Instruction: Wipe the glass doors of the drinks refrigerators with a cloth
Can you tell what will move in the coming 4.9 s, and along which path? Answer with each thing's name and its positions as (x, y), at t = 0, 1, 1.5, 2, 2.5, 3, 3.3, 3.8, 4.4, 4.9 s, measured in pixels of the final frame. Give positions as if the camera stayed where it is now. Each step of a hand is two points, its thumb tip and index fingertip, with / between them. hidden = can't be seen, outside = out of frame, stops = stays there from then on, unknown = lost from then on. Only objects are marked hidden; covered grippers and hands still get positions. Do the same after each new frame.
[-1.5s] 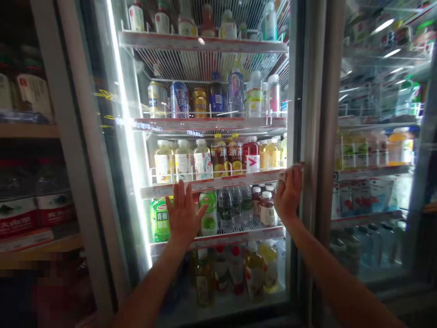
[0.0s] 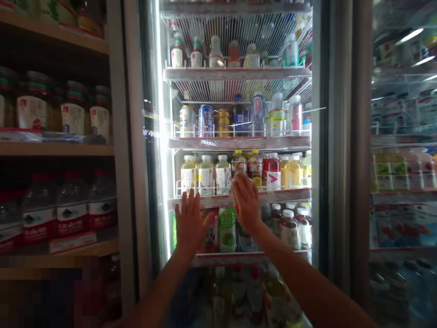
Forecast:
small grey-brown cloth: (240, 178) (148, 182) (220, 136) (265, 125) (264, 120) (260, 97) (248, 85) (233, 74) (168, 91) (133, 128)
left hand: (211, 212)/(198, 192) (155, 211)/(137, 192) (172, 178)/(155, 158) (199, 161)/(185, 142) (201, 146)/(185, 130) unknown
right hand: (239, 198)/(235, 183) (153, 199)/(144, 191) (215, 154)/(210, 136) (265, 145)/(262, 129) (271, 139)/(265, 123) (262, 120)/(257, 103) (254, 105)/(251, 89) (233, 100)/(228, 86) (176, 104)/(166, 91) (149, 136)/(137, 130)

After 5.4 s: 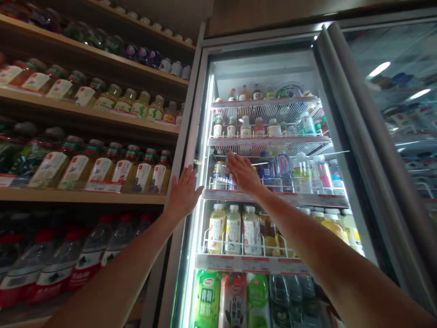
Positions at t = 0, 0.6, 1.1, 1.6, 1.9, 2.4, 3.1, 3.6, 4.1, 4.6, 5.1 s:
small grey-brown cloth: (230, 157) (259, 161) (273, 186) (305, 186) (320, 179) (318, 199) (288, 176) (282, 178) (262, 177) (251, 180) (232, 181)
right hand: (229, 179)/(221, 169) (262, 183)/(253, 172) (286, 200)/(274, 189) (321, 200)/(308, 189) (325, 197)/(316, 183) unknown

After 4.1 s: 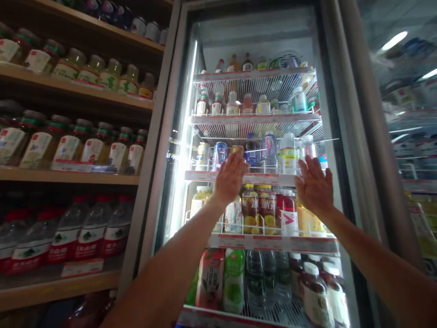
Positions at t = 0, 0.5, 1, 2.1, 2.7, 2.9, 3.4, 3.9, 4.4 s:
small grey-brown cloth: (239, 157) (226, 159) (206, 160) (253, 154) (247, 184) (177, 176) (185, 187) (218, 196) (239, 224)
left hand: (237, 171)/(239, 158) (233, 177)/(234, 163) (220, 178)/(219, 164) (271, 178)/(270, 164) (237, 200)/(242, 185) (203, 194)/(200, 178) (202, 205)/(199, 189) (225, 221)/(224, 205) (231, 243)/(236, 225)
right hand: (294, 176)/(298, 160) (295, 178)/(299, 160) (296, 179)/(302, 162) (341, 208)/(347, 186) (284, 203)/(288, 184) (280, 204)/(283, 185) (284, 210)/(289, 191) (282, 223)/(286, 203) (269, 235)/(271, 215)

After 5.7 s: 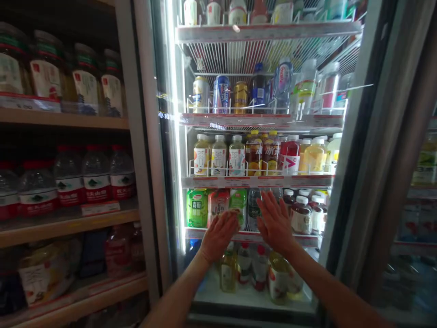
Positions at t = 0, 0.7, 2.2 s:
small grey-brown cloth: (234, 214) (204, 174) (339, 234)
left hand: (224, 227)/(232, 216) (220, 198)/(221, 184) (330, 236)/(335, 235)
right hand: (261, 215)/(260, 199) (293, 209)/(298, 191) (383, 213)/(405, 192)

